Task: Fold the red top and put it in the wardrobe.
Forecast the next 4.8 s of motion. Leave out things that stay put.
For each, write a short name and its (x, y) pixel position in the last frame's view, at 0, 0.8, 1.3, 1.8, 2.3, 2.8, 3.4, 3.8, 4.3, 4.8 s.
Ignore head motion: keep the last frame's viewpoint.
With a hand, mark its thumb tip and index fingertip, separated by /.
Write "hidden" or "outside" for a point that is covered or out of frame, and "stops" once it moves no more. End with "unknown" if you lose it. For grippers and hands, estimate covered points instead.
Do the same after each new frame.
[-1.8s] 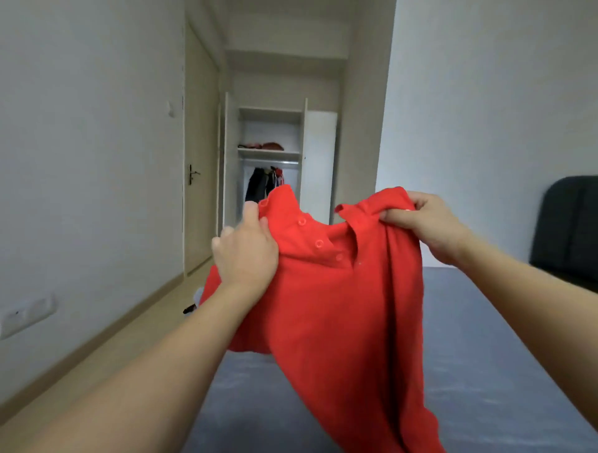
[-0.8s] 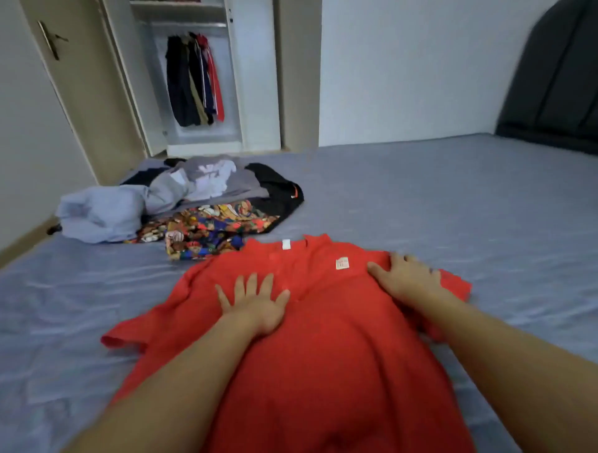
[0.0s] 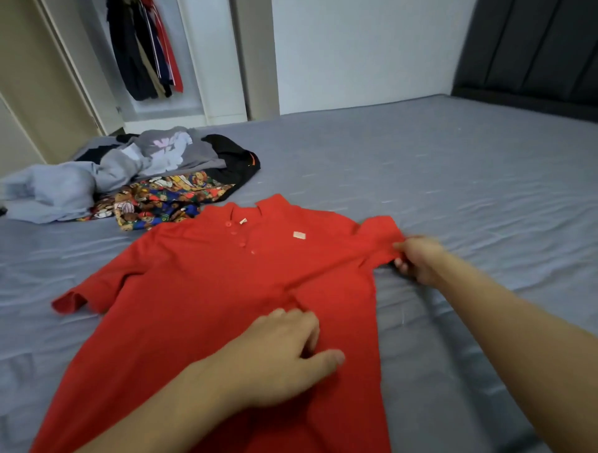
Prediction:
red polo shirt: (252, 322) (225, 430) (231, 405) (227, 346) (239, 328) (242, 309) (246, 296) (245, 327) (199, 328) (191, 320)
left hand: (345, 357)/(310, 347) outside (90, 437)/outside (54, 258)/(62, 257) (90, 275)/(101, 274) (169, 222)/(166, 216) (184, 228)/(185, 222) (210, 243)/(204, 233) (77, 289)/(88, 305) (106, 258)/(123, 250)
right hand: (393, 248)/(389, 245) (465, 423)/(470, 375) (203, 348)/(222, 305) (162, 282)/(184, 248) (205, 258)/(217, 234) (275, 210)/(287, 202) (289, 204)/(285, 205) (238, 240)/(241, 226) (162, 234)/(153, 224) (139, 219)/(128, 226)

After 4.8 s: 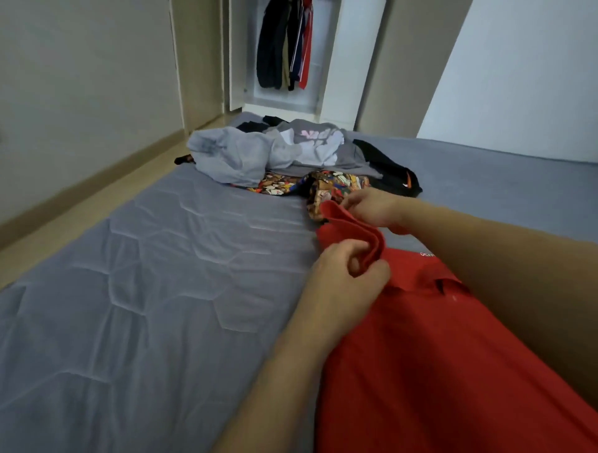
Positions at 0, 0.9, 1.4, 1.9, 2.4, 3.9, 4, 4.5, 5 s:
red polo shirt: (430, 364) (515, 416) (554, 401) (477, 404) outside (556, 451) (536, 429) (481, 378) (480, 316)
left hand: (384, 264)/(375, 254) (537, 299)/(522, 290) (577, 286)/(587, 298) (483, 274)/(467, 277) (477, 330)/(463, 292) (305, 311)/(295, 286) (380, 334)/(374, 290) (334, 291)/(327, 293) (332, 205)/(323, 212)
right hand: (350, 217)/(338, 220) outside outside (540, 345)/(520, 314) (556, 353)/(556, 319) outside outside outside outside

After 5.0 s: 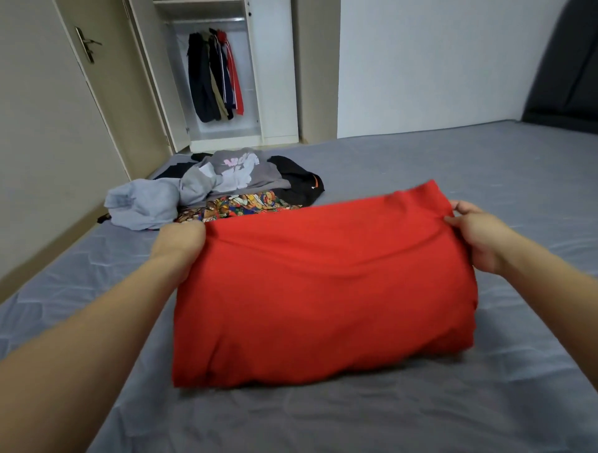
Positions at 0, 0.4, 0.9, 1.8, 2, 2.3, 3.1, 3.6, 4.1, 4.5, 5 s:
red polo shirt: (322, 290) (318, 315) (313, 306) (320, 313) (312, 315) (310, 323) (321, 311) (296, 311) (260, 240) (198, 39) (335, 379)
left hand: (188, 233)/(192, 239) (277, 271)/(272, 254) (215, 308)/(185, 302) (183, 327)/(168, 324) (235, 259)/(227, 273) (217, 247)/(204, 254) (215, 258)/(210, 267) (215, 294)/(224, 312) (176, 220)/(186, 219) outside outside
right hand: (443, 223)/(430, 210) (335, 271)/(338, 249) (395, 272)/(434, 264) (468, 309)/(488, 308) (357, 258)/(366, 240) (337, 251)/(355, 252) (357, 238)/(365, 235) (250, 256)/(262, 252) (223, 144)/(219, 147) outside (440, 295)/(423, 298)

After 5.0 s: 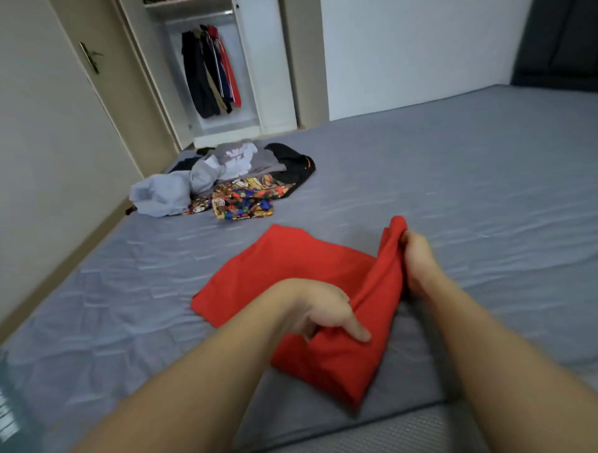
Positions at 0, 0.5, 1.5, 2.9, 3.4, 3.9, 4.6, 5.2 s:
red polo shirt: (313, 294) (275, 294) (316, 279) (336, 262) (344, 266) (342, 266) (332, 303) (303, 227)
left hand: (362, 345)/(363, 341) (211, 284)/(208, 299) (299, 333)/(315, 305) (301, 224)/(302, 226) (313, 226)/(303, 239) (312, 234)/(312, 237) (304, 277)/(305, 282) (268, 206)/(272, 201)
right hand: (395, 235)/(380, 238) (277, 236)/(286, 231) (319, 225)/(339, 220) (363, 244)/(363, 256) (384, 247)/(387, 246) (384, 247)/(390, 254) (360, 259)/(362, 256) (331, 177)/(335, 169)

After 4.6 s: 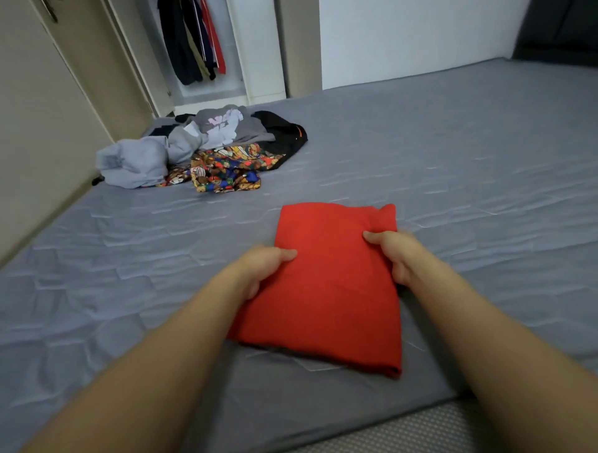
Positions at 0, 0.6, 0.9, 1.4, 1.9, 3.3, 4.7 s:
red polo shirt: (327, 285) (296, 197) outside hidden hidden outside outside
left hand: (297, 256)/(298, 262) (256, 173)/(261, 167) outside unknown
right hand: (359, 237)/(361, 234) (333, 138)/(337, 129) outside unknown

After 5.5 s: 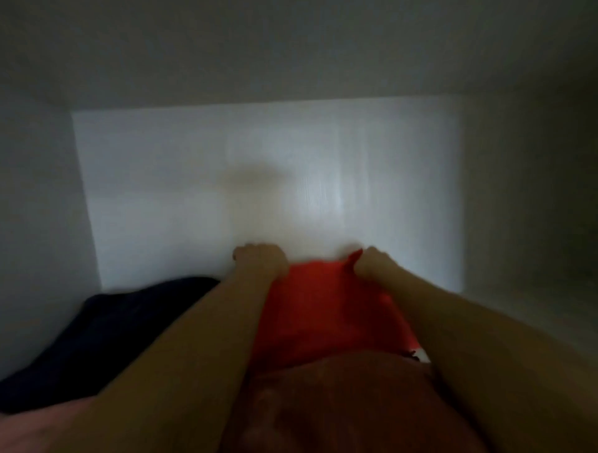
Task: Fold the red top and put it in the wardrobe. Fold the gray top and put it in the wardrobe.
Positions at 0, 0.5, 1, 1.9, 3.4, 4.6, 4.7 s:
red polo shirt: (322, 308) (331, 321) (334, 317) hidden hidden hidden hidden
left hand: (278, 268)/(272, 260) (283, 308)/(281, 299) (282, 296)/(278, 291) unknown
right hand: (359, 267)/(361, 264) (366, 292)/(369, 295) (372, 266)/(377, 277) unknown

